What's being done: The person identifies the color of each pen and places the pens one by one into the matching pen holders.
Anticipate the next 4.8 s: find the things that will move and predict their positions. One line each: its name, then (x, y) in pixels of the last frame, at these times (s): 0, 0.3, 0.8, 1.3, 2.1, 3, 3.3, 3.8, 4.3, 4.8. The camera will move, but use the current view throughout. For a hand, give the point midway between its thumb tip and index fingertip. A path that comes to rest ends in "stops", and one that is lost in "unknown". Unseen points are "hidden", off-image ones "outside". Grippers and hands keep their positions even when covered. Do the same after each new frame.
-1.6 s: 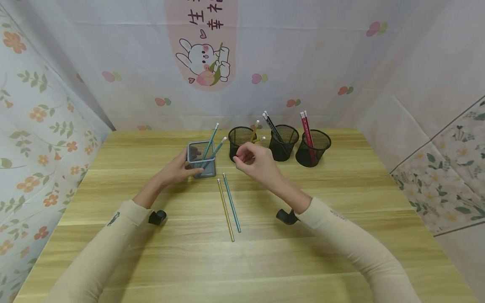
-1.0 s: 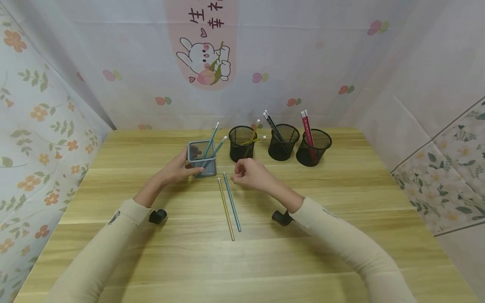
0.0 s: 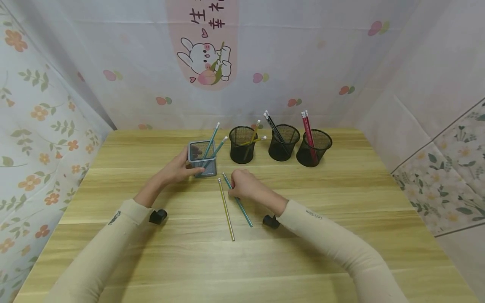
teal pencil: (238, 200) (238, 200) (240, 200) (237, 195) (231, 144) (242, 118) (233, 124) (225, 136) (222, 141) (216, 150)
right hand: (235, 192) (236, 193) (236, 192) (233, 185) (235, 137) (249, 111) (241, 118) (232, 130) (230, 134) (234, 130)

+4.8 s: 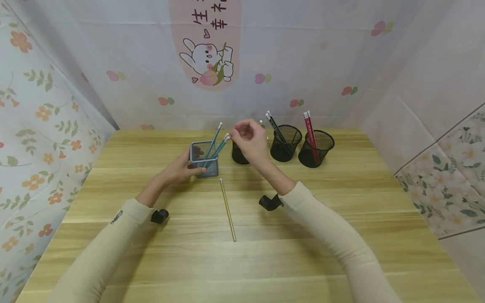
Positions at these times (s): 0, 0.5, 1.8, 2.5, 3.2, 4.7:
yellow pencil: (228, 210) (228, 210) (228, 210) (228, 210) (228, 210) (243, 203)
right hand: (235, 130) (243, 134) (237, 183) (226, 192) (226, 194) (236, 186)

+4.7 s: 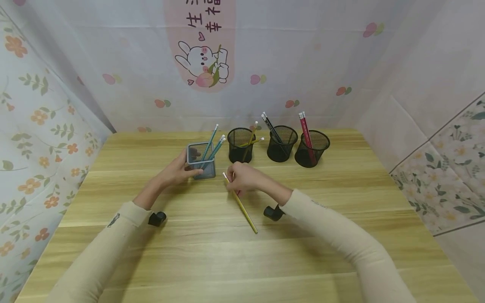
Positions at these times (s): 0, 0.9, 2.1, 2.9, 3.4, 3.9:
yellow pencil: (240, 204) (238, 159) (241, 119) (235, 139) hidden hidden
right hand: (232, 187) (235, 149) (243, 103) (230, 128) (230, 138) (232, 138)

